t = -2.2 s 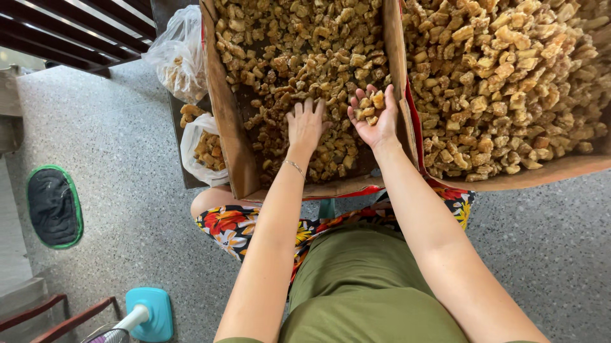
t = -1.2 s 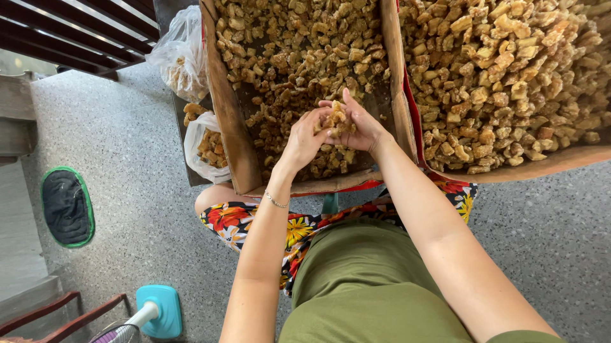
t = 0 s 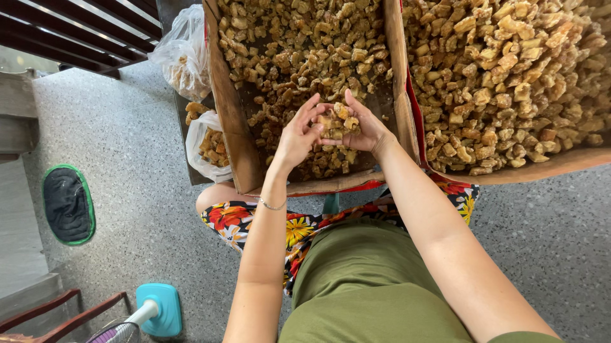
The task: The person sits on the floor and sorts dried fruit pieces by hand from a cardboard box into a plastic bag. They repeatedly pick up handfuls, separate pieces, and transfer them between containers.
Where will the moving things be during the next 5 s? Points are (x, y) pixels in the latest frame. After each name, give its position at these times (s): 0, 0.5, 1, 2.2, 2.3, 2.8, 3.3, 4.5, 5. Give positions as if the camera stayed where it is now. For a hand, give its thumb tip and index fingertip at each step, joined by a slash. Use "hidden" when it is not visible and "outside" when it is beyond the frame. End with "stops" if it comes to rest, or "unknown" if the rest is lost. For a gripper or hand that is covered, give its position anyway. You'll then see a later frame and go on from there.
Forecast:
handful of dried fruit pieces: hidden hidden hidden hidden hidden (325, 127) (337, 124) (343, 121) (341, 120)
left hand: (319, 127)/(315, 97) (311, 123)/(308, 100) (300, 140)/(298, 123) (338, 159)/(337, 138) (326, 145)/(326, 133) (317, 108)/(328, 111) (292, 118)/(294, 111) (331, 109)/(334, 107) (329, 126)/(330, 91)
right hand: (350, 89)/(323, 106) (350, 88)/(323, 103) (347, 96)/(336, 94) (372, 81)/(368, 83) (368, 84)/(365, 85) (342, 97)/(320, 108) (351, 93)/(327, 102) (356, 89)/(326, 102) (351, 93)/(329, 102)

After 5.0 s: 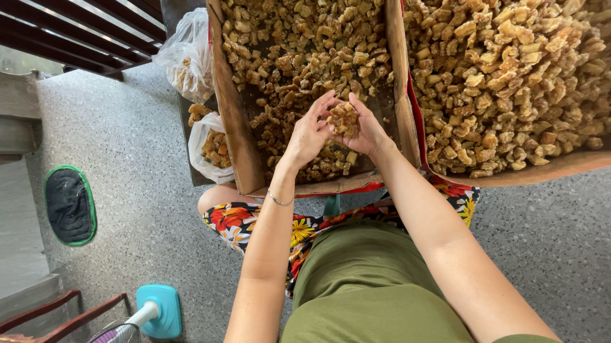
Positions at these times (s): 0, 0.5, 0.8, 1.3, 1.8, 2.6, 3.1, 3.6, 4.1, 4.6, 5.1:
handful of dried fruit pieces: (343, 120) (365, 109) (363, 109) (365, 106) (353, 116) (361, 113) (550, 85) hidden hidden hidden hidden
handful of dried fruit pieces: hidden hidden hidden hidden hidden hidden hidden hidden (323, 132) (335, 128) (375, 109)
left hand: (331, 126)/(333, 91) (342, 160)/(355, 151) (350, 161)/(362, 150) (340, 155)/(348, 133) (343, 132)/(355, 104) (301, 138)/(300, 126) (309, 138)/(308, 126) (358, 146)/(387, 125) (327, 132)/(329, 119) (318, 109)/(334, 103) (341, 140)/(351, 131)
right hand: (354, 93)/(331, 102) (380, 84)/(363, 89) (379, 84)/(362, 89) (385, 83)/(364, 86) (376, 85)/(342, 90) (378, 83)/(359, 93) (579, 59)/(562, 60) (456, 65)/(447, 69) (368, 83)/(362, 84) (351, 96)/(325, 109) (381, 87)/(373, 89)

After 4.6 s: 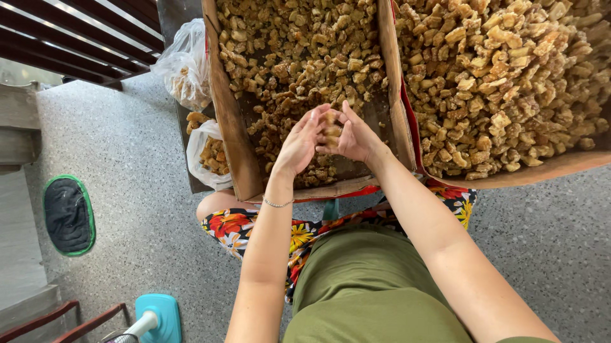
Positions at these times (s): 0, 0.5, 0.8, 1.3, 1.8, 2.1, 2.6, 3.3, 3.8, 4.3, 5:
handful of dried fruit pieces: (331, 131) (371, 113) (373, 111) (371, 111) (361, 113) (342, 123) (340, 126) (366, 111) (365, 110) (358, 109) (345, 123)
left hand: (314, 113)/(330, 107) (339, 143)/(348, 135) (335, 147)/(345, 137) (355, 150)/(358, 142) (306, 140)/(304, 129) (320, 134)/(317, 123) (328, 112)/(329, 90) (325, 140)/(328, 113) (319, 140)/(320, 123) (297, 139)/(301, 119) (312, 114)/(316, 103)
right hand: (347, 100)/(322, 113) (377, 90)/(369, 93) (382, 90)/(373, 95) (383, 91)/(375, 95) (376, 90)/(365, 97) (361, 93)/(340, 103) (352, 98)/(327, 110) (380, 93)/(372, 92) (378, 93)/(369, 94) (374, 90)/(359, 92) (354, 98)/(336, 103)

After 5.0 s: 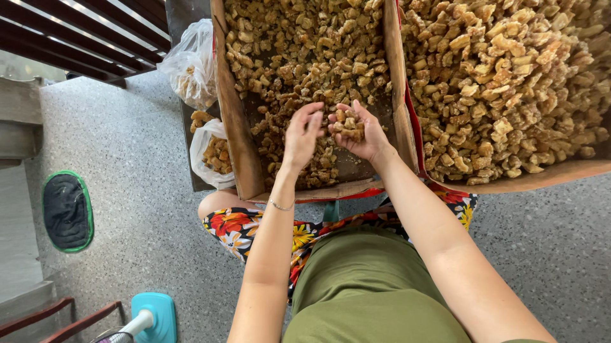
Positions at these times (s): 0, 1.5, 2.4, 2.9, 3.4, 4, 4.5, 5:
handful of dried fruit pieces: hidden hidden (322, 111) (313, 132) (319, 134) (325, 143) (324, 140) (323, 136)
left hand: (318, 115)/(321, 104) (321, 138)/(316, 118) (302, 131)/(299, 118) (294, 132)/(295, 120) (303, 141)/(303, 122) (304, 120)/(306, 104) (353, 105)/(368, 90) (296, 113)/(299, 101)
right hand: (358, 101)/(340, 106) (338, 114)/(350, 85) (326, 118)/(323, 107) (337, 108)/(311, 114) (334, 110)/(309, 116) (326, 123)/(318, 132) (327, 129)/(318, 131) (336, 116)/(313, 120)

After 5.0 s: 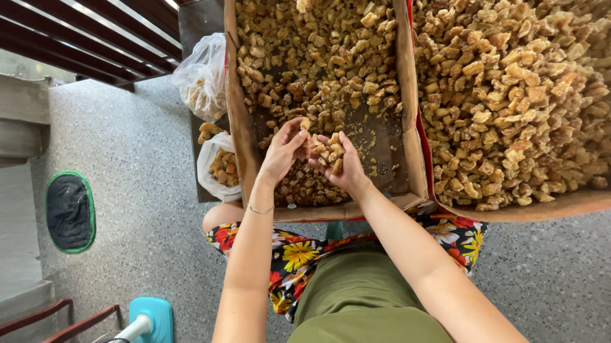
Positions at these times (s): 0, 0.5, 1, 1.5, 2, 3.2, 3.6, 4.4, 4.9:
handful of dried fruit pieces: (328, 153) (327, 156) (344, 149) (531, 124) hidden hidden hidden hidden hidden
handful of dried fruit pieces: hidden hidden hidden hidden hidden (314, 156) (322, 150) (331, 179) (313, 164)
left hand: (303, 132)/(306, 119) (297, 161)/(301, 146) (291, 172)/(290, 158) (294, 173)/(290, 158) (294, 171)/(291, 156) (301, 163)/(305, 155) (299, 159)/(296, 150) (351, 133)/(358, 125) (375, 128)/(385, 119)
right hand: (342, 133)/(319, 137) (340, 135)/(318, 140) (356, 126)/(342, 136) (546, 98)/(554, 90) (364, 121)/(367, 86) (322, 139)/(312, 133) (348, 129)/(317, 133) (326, 143)/(316, 157) (315, 147)/(307, 156)

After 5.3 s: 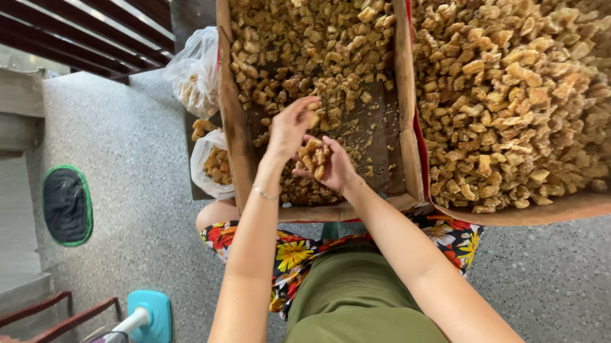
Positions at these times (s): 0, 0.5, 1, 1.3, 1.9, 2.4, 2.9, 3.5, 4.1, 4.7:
handful of dried fruit pieces: (314, 158) (326, 157) (330, 155) (343, 149) (517, 126) hidden hidden hidden hidden hidden
few golden dried fruit chunks: hidden hidden hidden hidden hidden hidden hidden (319, 39) (323, 30) (290, 83)
left hand: (310, 117)/(316, 100) (290, 160)/(293, 146) (292, 176)/(287, 158) (292, 176)/(289, 157) (294, 175)/(290, 156) (296, 175)/(292, 157) (289, 61)/(288, 48) (318, 47)/(311, 39) (327, 41)/(321, 26) (298, 87)/(284, 74)
right hand: (325, 137)/(305, 138) (340, 132)/(319, 135) (331, 146)/(326, 132) (347, 130)/(339, 122) (535, 95)/(540, 94) (393, 39)/(392, 29) (390, 40)/(385, 23) (382, 35)/(372, 18) (379, 22)/(372, 11) (373, 24)/(362, 9)

